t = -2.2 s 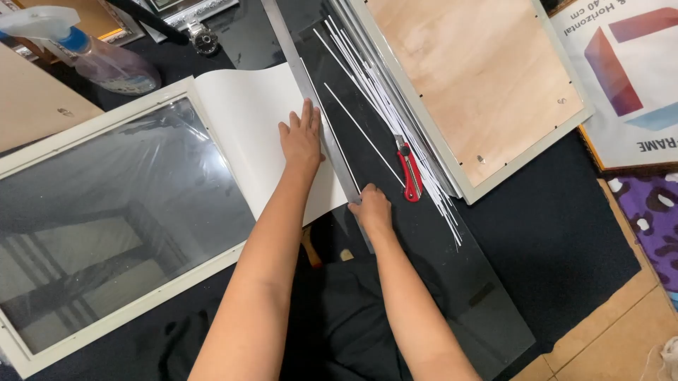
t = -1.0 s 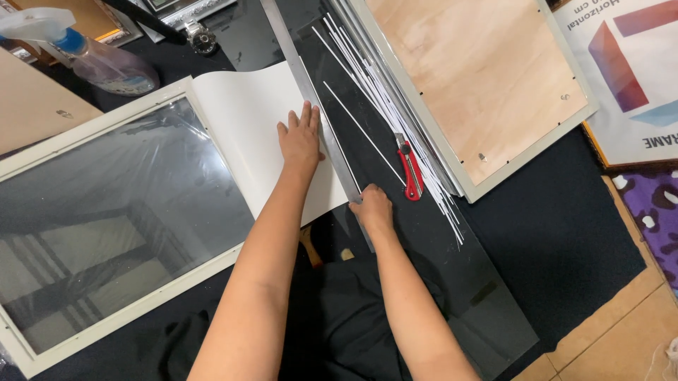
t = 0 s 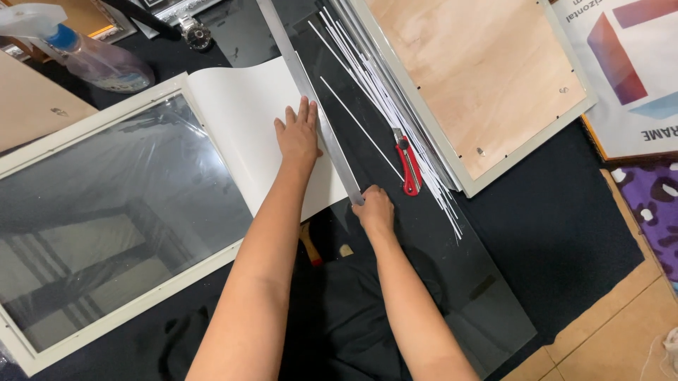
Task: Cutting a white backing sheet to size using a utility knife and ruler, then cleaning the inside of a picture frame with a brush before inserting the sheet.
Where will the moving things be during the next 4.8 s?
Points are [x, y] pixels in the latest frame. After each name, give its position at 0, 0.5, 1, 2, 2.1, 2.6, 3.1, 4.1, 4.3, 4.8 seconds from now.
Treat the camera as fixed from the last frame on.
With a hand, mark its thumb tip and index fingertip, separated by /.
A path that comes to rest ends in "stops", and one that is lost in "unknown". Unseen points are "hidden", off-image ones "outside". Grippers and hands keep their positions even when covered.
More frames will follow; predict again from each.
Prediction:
red utility knife: [407, 165] [407, 165] [407, 165] [407, 165] [407, 165] [405, 155] [362, 123] [303, 62] [305, 63] [312, 82]
left hand: [319, 154]/[312, 103] [319, 154]/[312, 104] [318, 154]/[313, 103] [325, 144]/[313, 105] [328, 142]/[313, 105] [326, 143]/[311, 102] [324, 143]/[310, 99] [321, 135]/[309, 100] [323, 136]/[310, 100] [313, 128]/[309, 97]
right hand: [357, 208]/[366, 200] [357, 207]/[365, 200] [356, 208]/[365, 201] [357, 208]/[365, 201] [357, 209]/[365, 202] [398, 165]/[415, 154] [365, 121]/[372, 118] [309, 71]/[307, 51] [310, 74]/[308, 54] [317, 95]/[317, 74]

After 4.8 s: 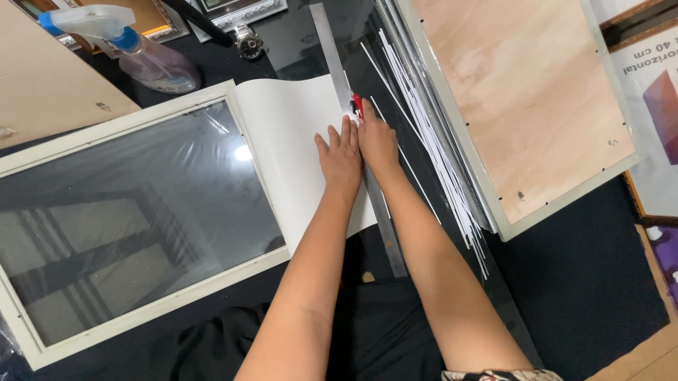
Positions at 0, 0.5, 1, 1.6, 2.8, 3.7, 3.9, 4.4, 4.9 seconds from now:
red utility knife: [359, 109] [369, 146] [380, 184] [391, 217] [351, 96] [363, 129] [365, 137] [373, 164] [383, 193]
left hand: [354, 155]/[354, 124] [349, 154]/[352, 125] [357, 167]/[350, 126] [358, 168]/[351, 127] [349, 157]/[350, 126] [347, 155]/[351, 127] [347, 157]/[350, 128] [353, 166]/[350, 127] [359, 173]/[351, 127]
right hand: [362, 122]/[364, 102] [372, 159]/[373, 137] [383, 199]/[384, 177] [395, 232]/[397, 211] [354, 110]/[356, 90] [366, 143]/[367, 122] [368, 152]/[370, 130] [376, 179]/[377, 156] [387, 209]/[388, 187]

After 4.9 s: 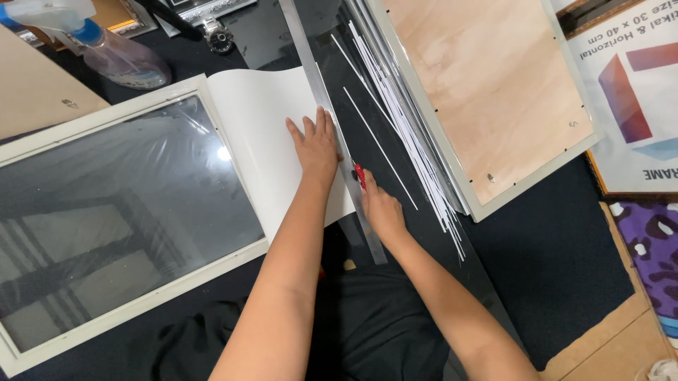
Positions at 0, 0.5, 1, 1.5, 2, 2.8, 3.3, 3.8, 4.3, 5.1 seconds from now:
red utility knife: [361, 178] [370, 201] [377, 177] [325, 71] [320, 78] [344, 139] [357, 173] [356, 174] [361, 182] [371, 209]
left hand: [337, 160]/[326, 115] [339, 159]/[326, 115] [337, 159]/[325, 115] [324, 142]/[322, 111] [322, 138]/[323, 112] [327, 144]/[324, 112] [336, 158]/[325, 116] [336, 156]/[333, 135] [341, 165]/[336, 138] [350, 187]/[335, 138]
right hand: [365, 194]/[365, 172] [375, 216]/[375, 197] [377, 189]/[383, 174] [328, 84]/[332, 72] [324, 92]/[328, 78] [350, 153]/[353, 139] [362, 190]/[365, 172] [361, 189]/[364, 172] [366, 199]/[369, 182] [376, 225]/[378, 212]

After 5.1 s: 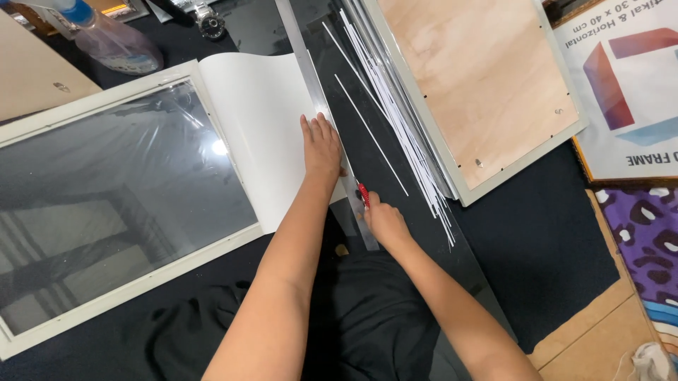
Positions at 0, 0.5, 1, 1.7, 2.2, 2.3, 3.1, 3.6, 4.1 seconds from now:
red utility knife: [364, 196] [368, 207] [373, 209] [317, 60] [319, 58] [315, 57] [327, 88] [337, 117] [348, 143]
left hand: [344, 173]/[329, 125] [341, 173]/[328, 124] [340, 172]/[328, 124] [337, 154]/[327, 119] [343, 170]/[328, 121] [343, 170]/[327, 121] [343, 160]/[329, 116] [332, 143]/[330, 115] [336, 154]/[330, 119]
right hand: [370, 211]/[372, 198] [373, 219]/[376, 211] [375, 221]/[381, 216] [319, 71]/[325, 64] [321, 69]/[327, 62] [318, 69]/[324, 61] [332, 100]/[338, 90] [340, 128]/[347, 118] [351, 153]/[356, 143]

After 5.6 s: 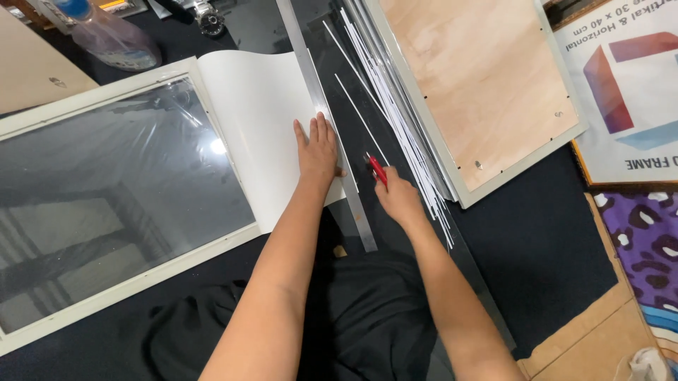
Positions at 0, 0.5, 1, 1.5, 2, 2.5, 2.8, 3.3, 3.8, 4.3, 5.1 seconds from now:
long metal ruler: [325, 120] [324, 116] [321, 112] [324, 111] [323, 104] [320, 104] [320, 101] [321, 101] [318, 101] [324, 103] [327, 117]
red utility knife: [378, 173] [364, 145] [345, 105] [345, 104] [346, 91] [316, 54] [318, 58] [320, 64] [315, 52] [362, 90] [399, 150]
thin white paper strip: [371, 134] [371, 134] [371, 134] [371, 134] hidden hidden hidden hidden hidden [334, 57] hidden
thin white paper strip: hidden hidden hidden hidden hidden [349, 159] [349, 159] [349, 159] [349, 159] [343, 78] hidden
left hand: [343, 173]/[328, 123] [342, 173]/[327, 121] [337, 152]/[327, 118] [326, 118]/[326, 115] [313, 95]/[314, 72] [312, 95]/[315, 68] [312, 94]/[313, 70] [311, 93]/[313, 71] [311, 95]/[312, 71] [324, 116]/[313, 73] [319, 133]/[318, 117]
right hand: [380, 185]/[384, 175] [349, 164]/[368, 147] [336, 130]/[354, 109] [339, 129]/[354, 108] [341, 109]/[354, 94] [318, 68]/[325, 69] [320, 71]/[326, 72] [322, 74]/[329, 77] [317, 66]/[324, 68] [357, 111]/[370, 94] [350, 188]/[361, 175]

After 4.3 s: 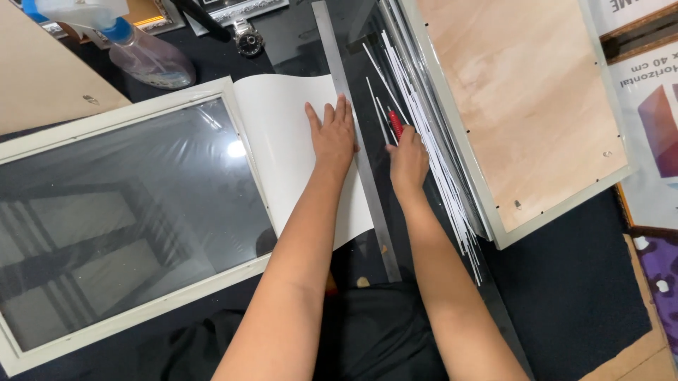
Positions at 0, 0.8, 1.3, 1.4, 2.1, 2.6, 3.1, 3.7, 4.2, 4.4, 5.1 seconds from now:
white backing sheet: [299, 157] [300, 158] [301, 161] [302, 162] [305, 161] [326, 179] [358, 199] [343, 359] [322, 285] [211, 269] [141, 217]
long metal ruler: [357, 141] [359, 157] [384, 170] [389, 172] [407, 281] stops
red utility knife: [396, 125] [432, 197] stops
left hand: [354, 148]/[347, 104] [348, 167]/[348, 150] [349, 217]/[349, 188] [351, 221]/[349, 190] [352, 221]/[351, 191] [296, 263]/[260, 242] [299, 311]/[286, 283] [294, 306]/[288, 282] outside/[201, 340] outside/[47, 346] [25, 306]/[13, 295]
right hand: [389, 147]/[405, 131] [374, 226]/[387, 212] [390, 225]/[402, 217] [391, 221]/[402, 214] [358, 205]/[375, 201] [388, 213]/[388, 210] [408, 246]/[413, 233] outside [582, 301]/[609, 283] [455, 262]/[465, 244] [293, 207]/[301, 198]

